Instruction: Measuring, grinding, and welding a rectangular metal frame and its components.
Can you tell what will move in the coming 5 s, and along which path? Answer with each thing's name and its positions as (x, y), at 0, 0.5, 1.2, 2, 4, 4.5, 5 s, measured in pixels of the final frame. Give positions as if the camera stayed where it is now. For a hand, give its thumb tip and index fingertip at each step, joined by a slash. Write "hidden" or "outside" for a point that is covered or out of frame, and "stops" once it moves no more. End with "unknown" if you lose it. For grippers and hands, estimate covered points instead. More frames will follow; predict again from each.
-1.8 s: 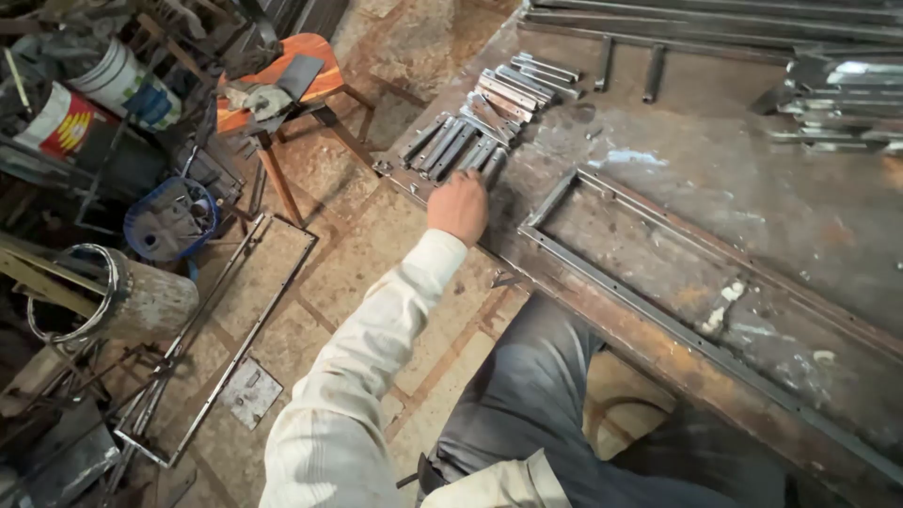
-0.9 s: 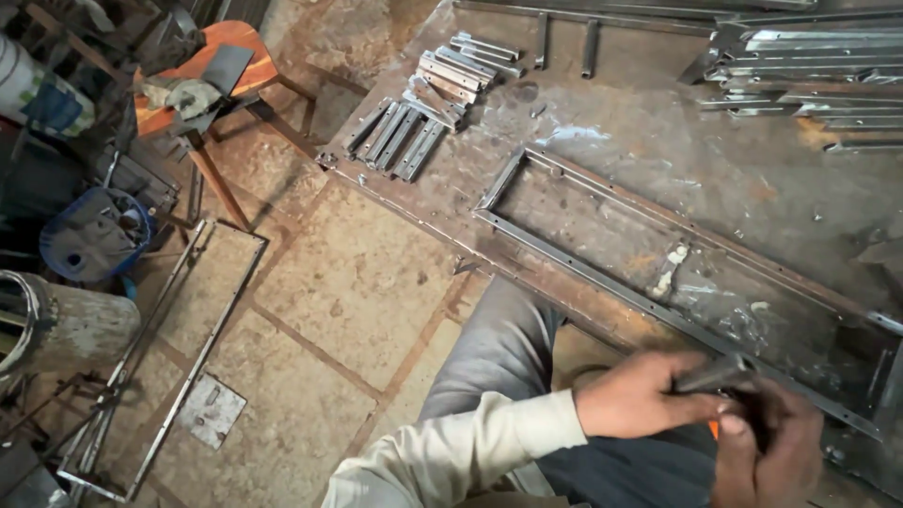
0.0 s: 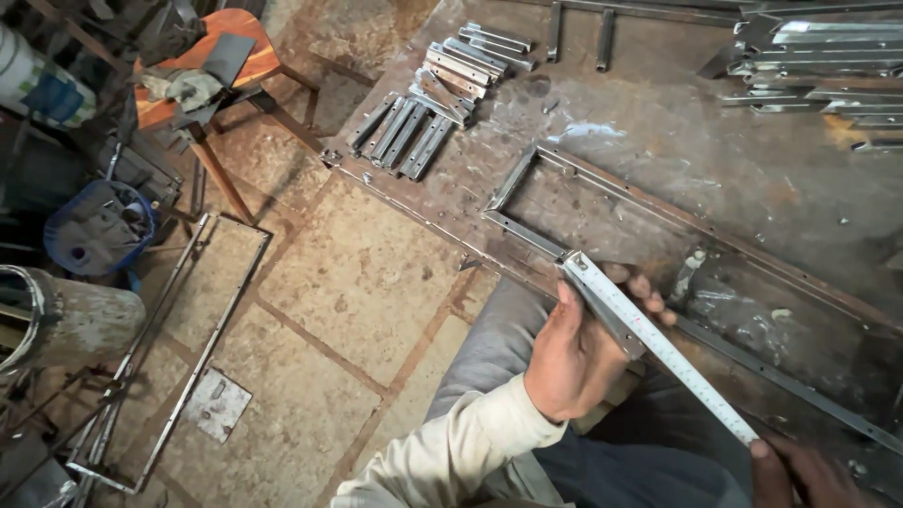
short square metal tube: (604, 310) (593, 312) (581, 289) (595, 292) hidden hidden hidden
orange and white tape measure: (785, 477) (757, 471) (750, 478) (774, 470) outside stops
left hand: (562, 287)/(624, 278) (584, 328)/(625, 297) (566, 282)/(581, 259) (564, 275)/(590, 254) unknown
right hand: (761, 447)/(770, 444) (757, 449)/(760, 454) (740, 445)/(743, 447) (747, 442)/(758, 446) outside unknown

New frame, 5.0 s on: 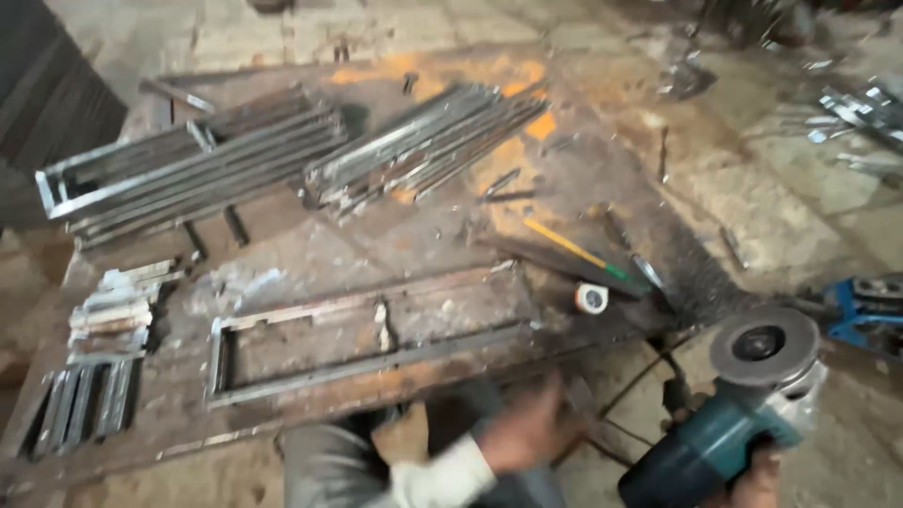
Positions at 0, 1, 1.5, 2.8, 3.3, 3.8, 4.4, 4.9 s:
teal angle grinder: (727, 423) (527, 303) (496, 311) (488, 312) (483, 318) (471, 316) (513, 313) (490, 317)
left hand: (587, 422)/(554, 373) (458, 356)/(444, 334) (459, 361)/(457, 345) (460, 362)/(461, 352) (462, 364)/(462, 355) (460, 364)/(461, 351) (463, 359)/(455, 355) (466, 365)/(466, 355)
right hand: (774, 502)/(721, 454) (507, 350)/(546, 272) (478, 361)/(504, 279) (472, 364)/(498, 278) (469, 369)/(491, 282) (455, 367)/(476, 278) (505, 366)/(523, 274) (490, 367)/(494, 280)

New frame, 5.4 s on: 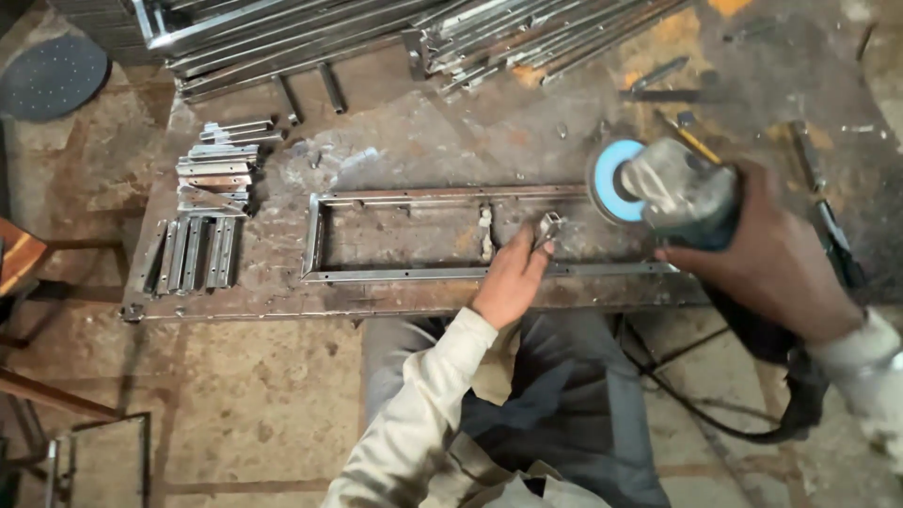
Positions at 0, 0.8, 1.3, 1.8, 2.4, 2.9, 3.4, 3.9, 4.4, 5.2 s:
short square metal tube: (546, 234) (541, 250) (524, 278) (458, 308) (476, 321) (503, 301) (514, 297) (512, 304) (504, 241) (505, 244)
teal angle grinder: (701, 209) (677, 260) (677, 251) (873, 256) (854, 239) hidden hidden hidden hidden hidden
left hand: (546, 244)/(528, 224) (539, 262)/(531, 278) (520, 266)/(530, 290) (453, 289)/(473, 312) (471, 303)/(491, 326) (490, 285)/(510, 273) (488, 299)/(505, 284) (500, 295)/(513, 298) (445, 284)/(437, 265) (459, 290)/(450, 271)
right hand: (663, 256)/(737, 155) (644, 312)/(709, 214) (651, 296)/(708, 217) (844, 246)/outside (833, 252)/outside (681, 295)/(702, 261) (512, 312)/(510, 307) (517, 309)/(514, 315) (505, 242)/(512, 251) (507, 242)/(511, 251)

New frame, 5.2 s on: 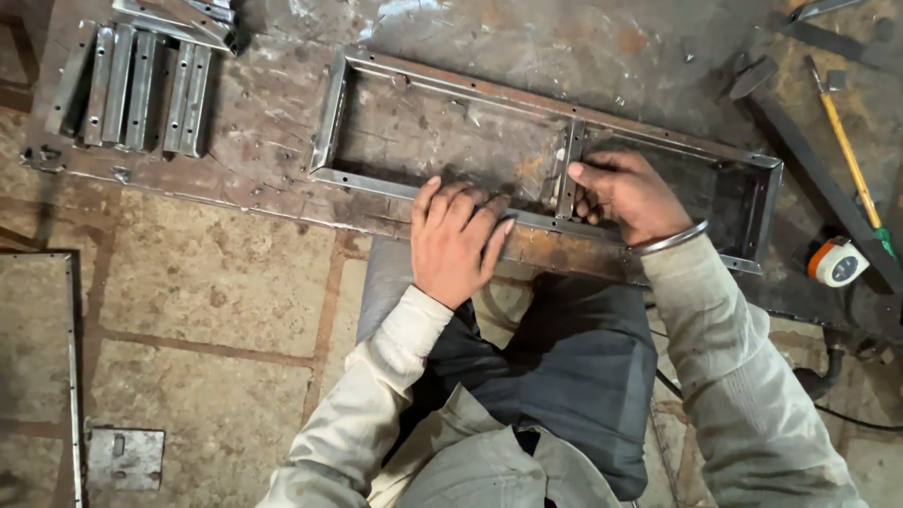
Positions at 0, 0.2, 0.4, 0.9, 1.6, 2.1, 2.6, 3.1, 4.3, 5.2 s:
hammer with dark metal handle: (811, 172) (811, 172) (811, 172) (811, 172) (811, 172) (811, 172) (811, 172) (811, 172) (639, 310) (640, 219)
left hand: (509, 223)/(504, 195) (512, 222)/(507, 196) (543, 220)/(520, 200) (579, 218)/(541, 217) (575, 216)/(537, 217) (575, 222)/(537, 216) (573, 219)/(535, 211) (577, 204)/(541, 177) (575, 203)/(540, 185) (560, 214)/(546, 205)
right hand: (574, 169)/(573, 180) (575, 169)/(573, 178) (576, 166)/(574, 175) (573, 165)/(573, 180) (569, 166)/(569, 176) (561, 185)/(570, 195) (563, 176)/(566, 186) (580, 163)/(589, 178) (640, 328)/(650, 318) (636, 253)/(655, 220)

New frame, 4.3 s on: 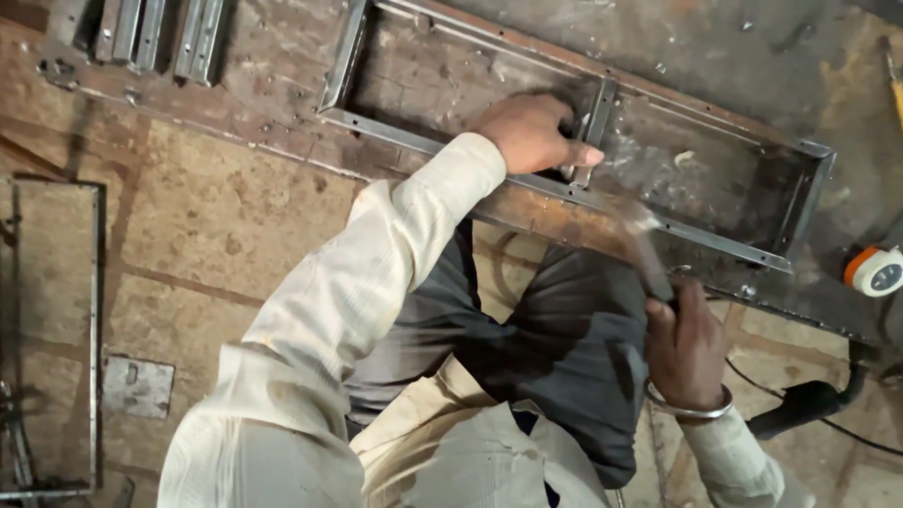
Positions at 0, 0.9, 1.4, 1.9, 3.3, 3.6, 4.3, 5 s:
short square metal tube: (594, 134) (599, 115) (598, 120) (593, 124) (593, 124) (593, 124) (583, 126) (590, 119)
hammer with dark metal handle: (655, 279) (672, 180) (668, 179) (662, 313) (643, 302) (654, 294) (647, 225) (637, 306)
left hand: (600, 157)/(565, 138) (583, 169)/(569, 158) (595, 167)/(573, 161) (558, 164)/(556, 153) (552, 159)/(560, 148) (568, 156)/(548, 149) (580, 170)/(553, 154) (608, 99)/(550, 104)
right hand: (654, 297)/(666, 289) (660, 215)/(687, 181) (662, 205)/(691, 171) (677, 285)/(645, 286) (654, 276)/(621, 274) (662, 270)/(637, 268) (629, 225)/(663, 184) (646, 271)/(631, 252)

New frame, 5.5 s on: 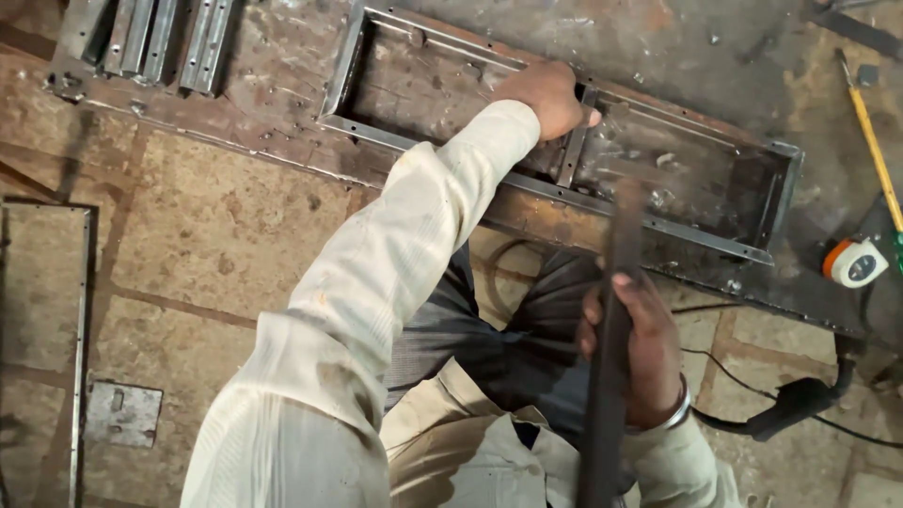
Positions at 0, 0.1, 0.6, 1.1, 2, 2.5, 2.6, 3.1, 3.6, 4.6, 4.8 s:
short square metal tube: (576, 140) (577, 139) (575, 139) (584, 134) (585, 121) (594, 167) (569, 186) stops
hammer with dark metal handle: (615, 317) (608, 314) (622, 305) (712, 329) (851, 315) hidden hidden hidden (804, 282) stops
black welding torch: (801, 399) (801, 399) (801, 399) (801, 399) (801, 399) (801, 399) (801, 399) (801, 399) (801, 399) (692, 492) (705, 484)
left hand: (598, 114)/(561, 97) (599, 113)/(563, 100) (597, 117)/(558, 115) (602, 164)/(540, 166) (601, 135)/(565, 132) (614, 168)/(573, 145) (575, 192)/(547, 159) (350, 108)/(323, 59) (367, 103)/(339, 64) (689, 235)/(739, 210) (690, 232)/(737, 209)
right hand: (622, 278)/(605, 269) (609, 280)/(595, 272) (616, 276)/(592, 267) (722, 303)/(700, 300) (852, 273)/(830, 287) unknown

